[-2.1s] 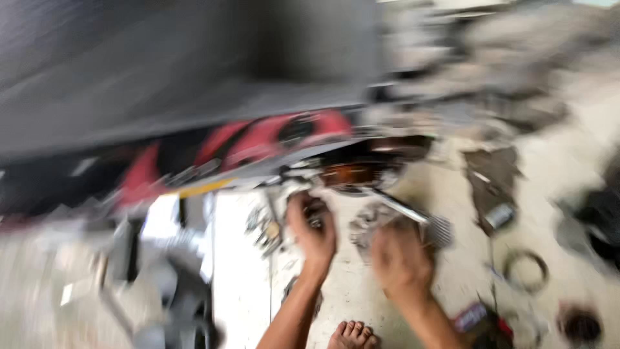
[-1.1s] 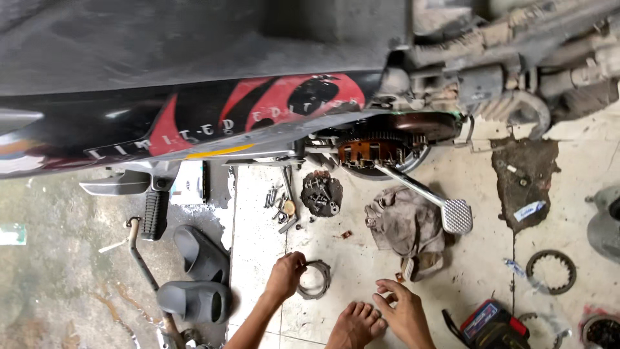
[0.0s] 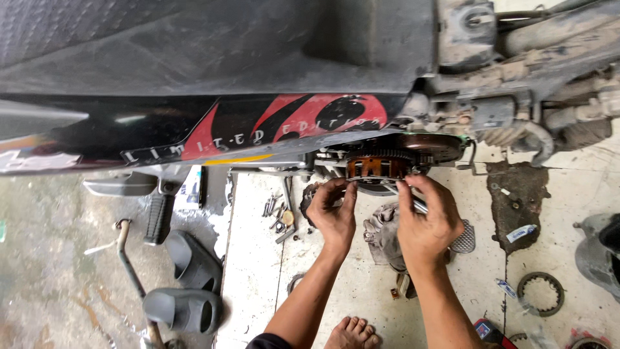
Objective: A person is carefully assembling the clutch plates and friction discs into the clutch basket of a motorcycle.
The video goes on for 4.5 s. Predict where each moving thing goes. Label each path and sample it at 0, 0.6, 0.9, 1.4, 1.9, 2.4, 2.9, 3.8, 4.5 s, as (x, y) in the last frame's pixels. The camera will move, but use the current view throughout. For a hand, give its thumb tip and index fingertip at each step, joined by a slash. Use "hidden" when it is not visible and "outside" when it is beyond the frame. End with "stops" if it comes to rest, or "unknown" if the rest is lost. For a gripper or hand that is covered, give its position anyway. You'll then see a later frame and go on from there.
toothed steel clutch plate: (540, 294) (540, 294) (540, 294) (540, 294) (546, 301) (560, 329) (487, 269) (412, 257) (384, 195)
left hand: (358, 185)/(348, 185) (355, 190)/(343, 185) (360, 197)/(342, 181) (372, 210)/(341, 183) (371, 192)/(335, 181) (364, 199)/(328, 185) (395, 271)/(387, 256) (379, 258)/(381, 253) (362, 198)/(357, 198)
right hand: (401, 187)/(410, 186) (404, 189)/(415, 181) (390, 212)/(418, 183) (437, 278)/(439, 272) (527, 295)/(527, 299) (576, 321)/(585, 333) (497, 293)/(490, 297) (443, 278)/(447, 264) (418, 202)/(422, 198)

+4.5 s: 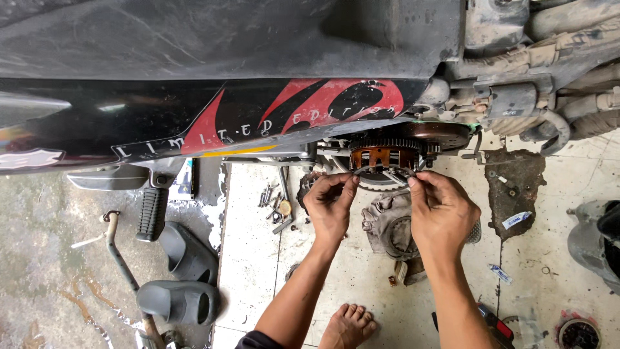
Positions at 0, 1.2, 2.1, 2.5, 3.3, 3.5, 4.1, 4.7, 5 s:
tabbed clutch friction disc: (295, 275) (306, 282) (365, 205) (373, 171) (370, 170) (370, 170) (376, 170) hidden hidden
left hand: (359, 182)/(353, 182) (329, 244)/(320, 231) (344, 214)/(342, 214) (354, 179)/(343, 174) (363, 179)/(347, 173) (363, 180)/(347, 173) (367, 186)/(344, 166) (299, 277)/(294, 266) (317, 271)/(313, 258)
right hand: (414, 185)/(419, 181) (388, 225)/(393, 225) (384, 221)/(387, 215) (392, 177)/(395, 170) (388, 171)/(384, 170) (388, 170)/(383, 169) (388, 177)/(385, 168) (419, 249)/(429, 241) (421, 252)/(428, 247)

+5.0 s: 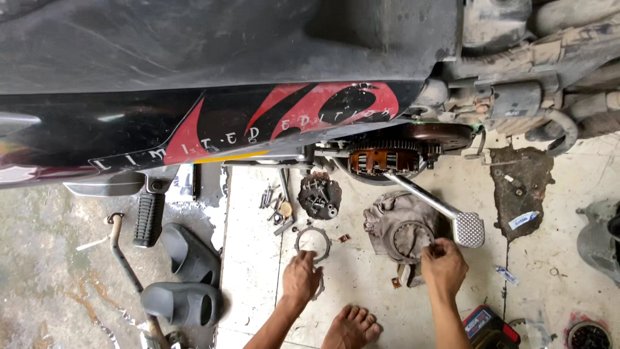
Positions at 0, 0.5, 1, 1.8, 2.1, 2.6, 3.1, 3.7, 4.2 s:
toothed steel clutch plate: (414, 240) (400, 230) (420, 201) (382, 204) (380, 194) (381, 181) (522, 239) hidden hidden
left hand: (321, 273)/(316, 259) (372, 216)/(366, 184) (381, 209)/(362, 170) (353, 213)/(350, 202) (354, 209)/(346, 196) (355, 188)/(357, 196) (471, 226)/(466, 230) (480, 341)/(478, 337) outside
right hand: (428, 254)/(435, 248) (424, 257)/(430, 244) (441, 235)/(449, 239) (407, 227)/(417, 216) (406, 212)/(415, 198) (412, 189)/(424, 177) (562, 265)/(576, 272) (505, 253)/(537, 274) (361, 282)/(405, 271)

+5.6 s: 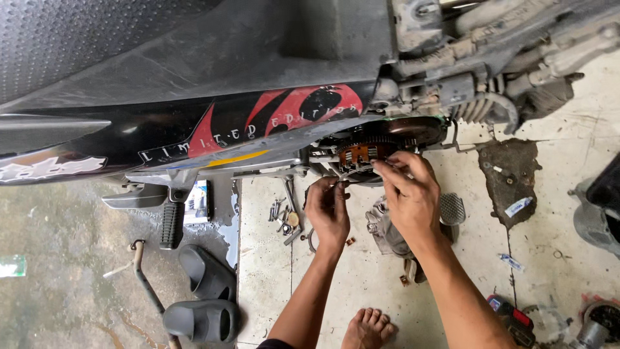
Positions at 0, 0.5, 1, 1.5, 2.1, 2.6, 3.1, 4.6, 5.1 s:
cordless impact wrench: (513, 325) (513, 325) (513, 325) (513, 325) (513, 325) (513, 325) (513, 325) outside outside
left hand: (339, 189)/(337, 186) (352, 176)/(349, 176) (348, 184)/(343, 178) (357, 215)/(353, 205) (408, 260)/(415, 230) (403, 254)/(412, 226) (407, 260)/(413, 227) outside outside
right hand: (386, 175)/(378, 169) (380, 162)/(377, 158) (392, 178)/(388, 174) outside outside (551, 323)/(559, 322) (602, 338)/(594, 325) outside outside

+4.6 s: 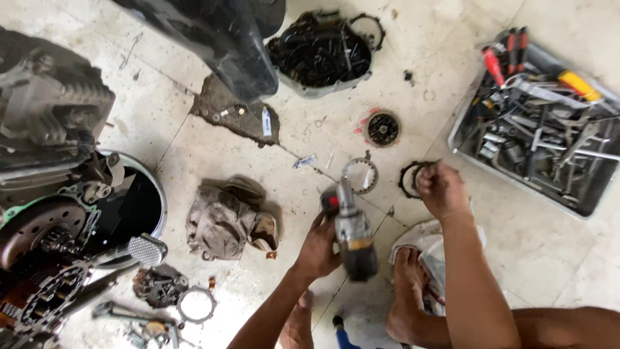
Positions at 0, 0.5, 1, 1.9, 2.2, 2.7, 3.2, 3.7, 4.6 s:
cordless impact wrench: (352, 231) (346, 298) (341, 281) stops
small metal clutch springs: hidden hidden hidden (321, 172) (284, 204) (169, 303) (160, 305) (204, 296) (141, 323)
left hand: (349, 253)/(350, 230) (336, 312)/(347, 291) (258, 247)/(235, 228) (248, 243)/(234, 218) (242, 255)/(233, 242) (147, 338)/(147, 324) (58, 337)/(46, 339) (48, 323)/(31, 333) (136, 346)/(126, 345)
right hand: (435, 171)/(436, 179) (401, 174)/(405, 171) (402, 172)/(404, 172) (319, 180)/(322, 178) (317, 165)/(320, 164) (200, 292)/(198, 280) (181, 308)/(168, 292) (208, 304)/(198, 284) (166, 306)/(161, 301)

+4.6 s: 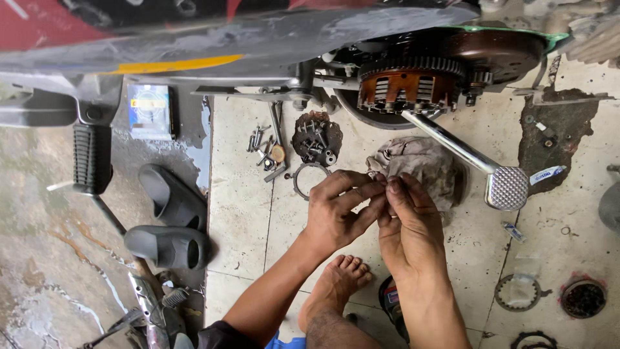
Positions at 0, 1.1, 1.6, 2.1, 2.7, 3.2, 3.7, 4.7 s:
small metal clutch springs: (384, 182) (401, 218) (401, 216) (400, 213) hidden hidden hidden hidden
left hand: (385, 202)/(386, 193) (372, 121)/(368, 117) (374, 124)/(370, 123) (373, 118)/(356, 125) (364, 143)/(359, 146) (370, 144)/(364, 146) (367, 147)/(360, 149) (365, 149)/(358, 150)
right hand: (393, 191)/(397, 184) (397, 231)/(404, 225) (399, 231)/(407, 224) (401, 220)/(403, 216) (414, 123)/(418, 124) (416, 110)/(422, 118) (413, 118)/(423, 127) (408, 112)/(417, 124)

